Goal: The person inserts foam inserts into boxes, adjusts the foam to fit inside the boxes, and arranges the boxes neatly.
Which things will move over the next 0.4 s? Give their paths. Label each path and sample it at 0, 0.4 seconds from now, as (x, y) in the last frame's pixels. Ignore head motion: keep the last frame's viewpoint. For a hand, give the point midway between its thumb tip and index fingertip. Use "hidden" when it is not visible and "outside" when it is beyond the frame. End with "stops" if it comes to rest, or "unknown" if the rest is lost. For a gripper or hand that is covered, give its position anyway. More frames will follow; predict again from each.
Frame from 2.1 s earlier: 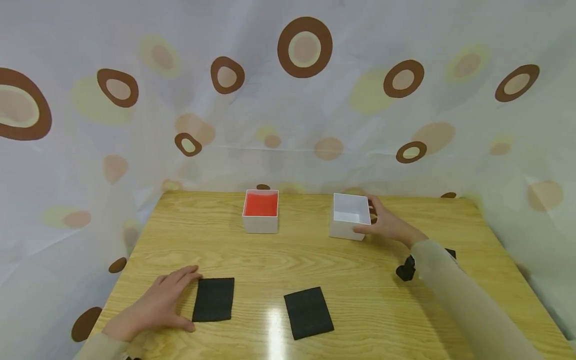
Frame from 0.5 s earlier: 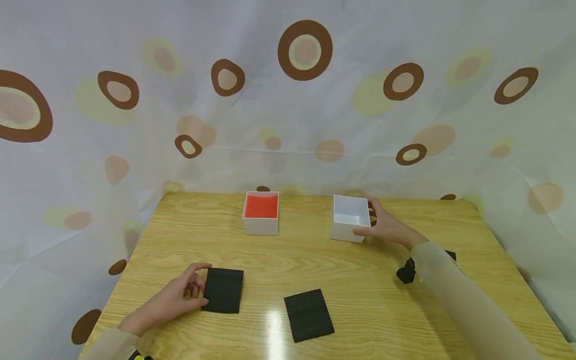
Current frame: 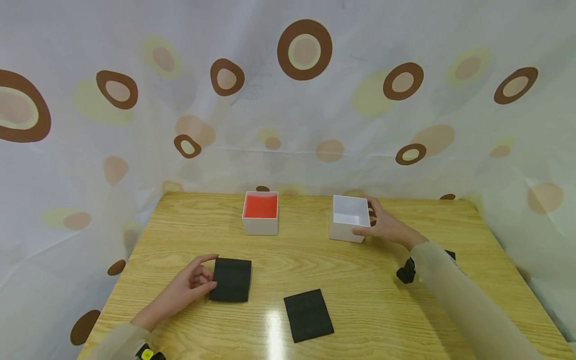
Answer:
black square foam insert: (230, 280) (260, 260)
left hand: (228, 264) (254, 248)

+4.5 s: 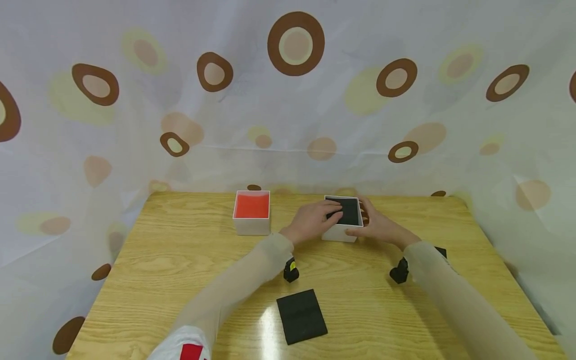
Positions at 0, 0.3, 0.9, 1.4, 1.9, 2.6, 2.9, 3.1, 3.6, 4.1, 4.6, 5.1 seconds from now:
left hand: (347, 211) (348, 211) (348, 223) (350, 212) (349, 217) (343, 211) (330, 229) (324, 250) (313, 296) (307, 313) (299, 303) (300, 305)

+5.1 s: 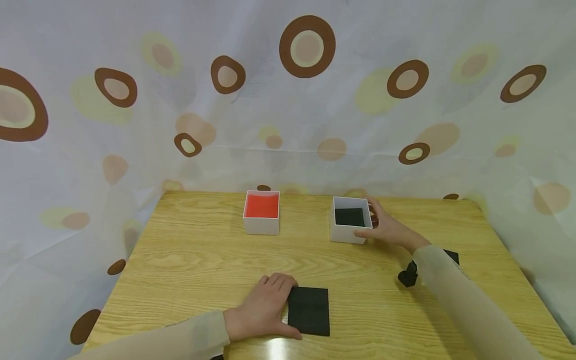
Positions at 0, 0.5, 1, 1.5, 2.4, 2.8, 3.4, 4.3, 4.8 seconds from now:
black square foam insert: (308, 311) (310, 321) (308, 322) (308, 315) (341, 222) (351, 211) stops
left hand: (308, 305) (309, 310) (305, 312) (307, 303) (336, 222) (347, 208) (349, 205) stops

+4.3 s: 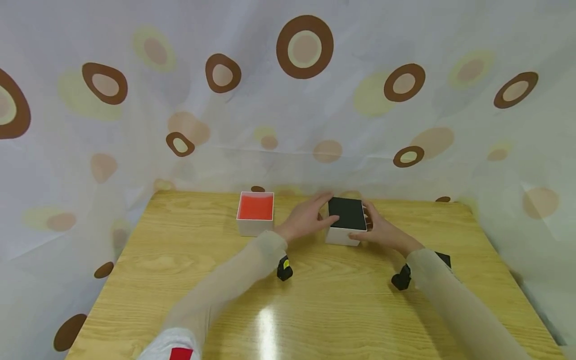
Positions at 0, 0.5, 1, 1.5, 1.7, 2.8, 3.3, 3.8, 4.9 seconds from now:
left hand: (341, 205) (343, 205) (367, 213) (362, 216) (359, 225) (360, 230) (359, 232) (361, 229) (340, 209)

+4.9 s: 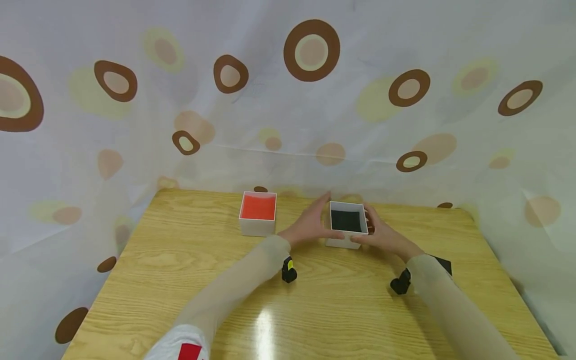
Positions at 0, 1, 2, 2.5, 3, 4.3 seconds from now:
black square foam insert: (445, 265) (445, 265) (445, 265) (431, 270) (432, 269) (431, 265)
right hand: (358, 218) (361, 216) (435, 264) (441, 266) stops

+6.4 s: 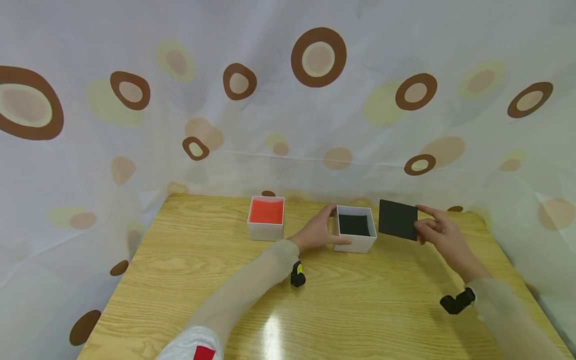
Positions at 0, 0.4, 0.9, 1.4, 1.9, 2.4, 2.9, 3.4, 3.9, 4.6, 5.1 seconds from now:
black square foam insert: (398, 220) (374, 223) (360, 222) (357, 222) stops
right hand: (417, 213) (393, 212) (381, 212) (375, 213) (373, 214) (368, 220) (360, 223) (354, 225) (351, 226) (365, 225) (364, 222)

